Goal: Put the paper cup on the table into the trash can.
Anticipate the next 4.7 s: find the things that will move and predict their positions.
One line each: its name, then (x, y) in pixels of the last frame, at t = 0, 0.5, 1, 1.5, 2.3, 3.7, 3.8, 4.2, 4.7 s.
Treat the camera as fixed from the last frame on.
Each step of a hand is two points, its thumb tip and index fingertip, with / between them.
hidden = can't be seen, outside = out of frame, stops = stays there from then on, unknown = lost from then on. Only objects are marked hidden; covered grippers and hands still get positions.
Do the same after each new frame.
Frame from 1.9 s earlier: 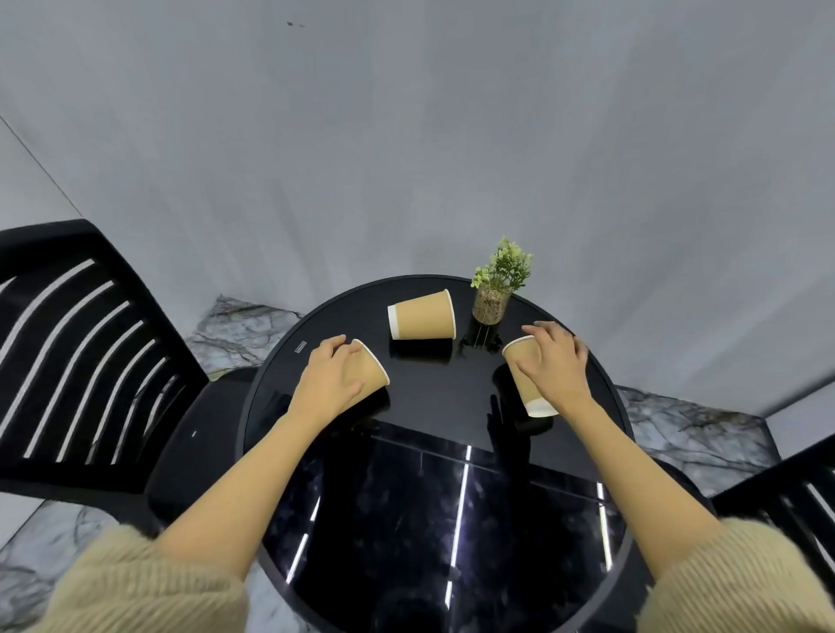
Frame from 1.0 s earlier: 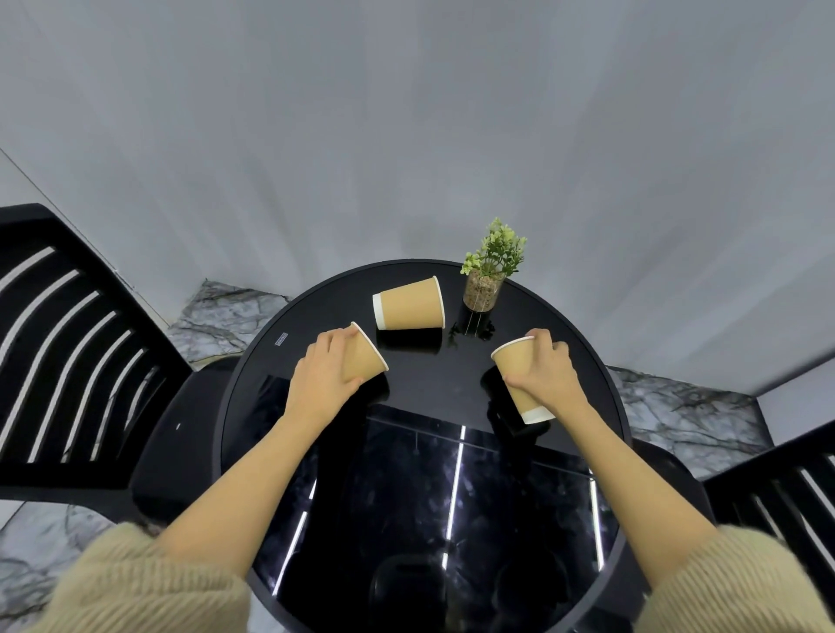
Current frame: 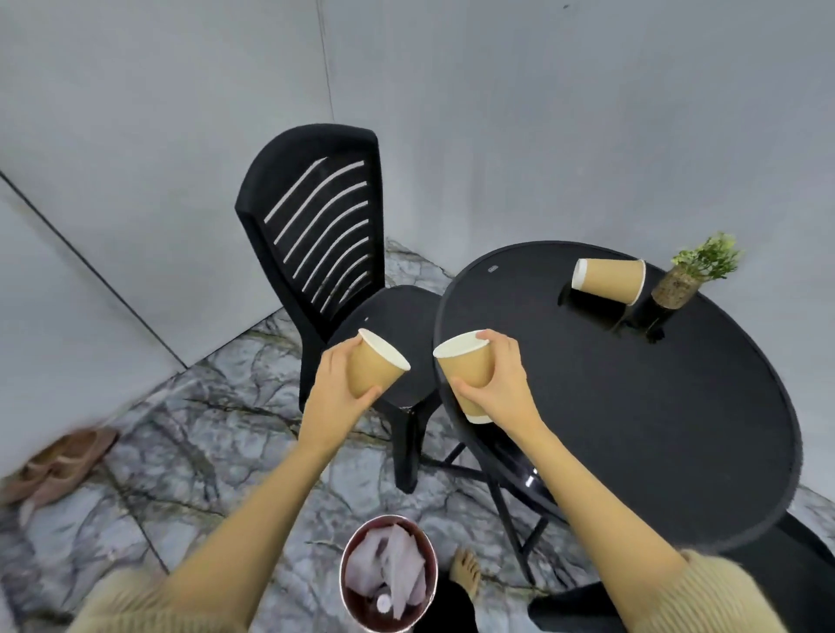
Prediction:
brown paper cup: (373, 365) (332, 504) (362, 549) (360, 563) stops
brown paper cup: (468, 375) (397, 495) (410, 536) (405, 586) stops
left hand: (377, 391)/(355, 341) (340, 523)/(311, 481) (375, 569)/(349, 541) (372, 600)/(350, 551) (337, 477)/(327, 433) (518, 351)/(513, 323) (516, 352)/(512, 325) (519, 352)/(511, 332) (517, 350)/(506, 337)
right hand: (450, 386)/(467, 342) (380, 511)/(396, 462) (399, 551)/(411, 508) (402, 579)/(405, 530) (385, 488)/(396, 437) (637, 302)/(661, 280) (637, 301)/(658, 280) (633, 296)/(632, 293) (625, 300)/(623, 299)

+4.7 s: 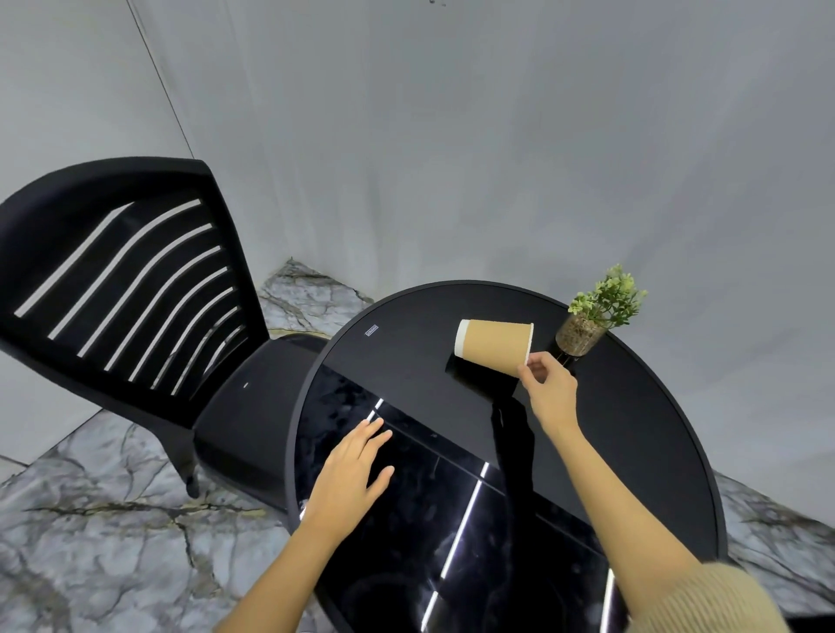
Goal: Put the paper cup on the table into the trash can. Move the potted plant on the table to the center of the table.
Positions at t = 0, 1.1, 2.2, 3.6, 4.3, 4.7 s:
brown paper cup: (494, 346) (189, 548) outside hidden hidden hidden
left hand: (394, 461)/(387, 431) outside outside (410, 430)/(406, 393) (408, 442)/(401, 409) (414, 440)/(401, 410)
right hand: (524, 366)/(521, 365) (246, 562)/(243, 560) outside (570, 393)/(581, 365) (575, 349)/(607, 328) (566, 339)/(595, 319)

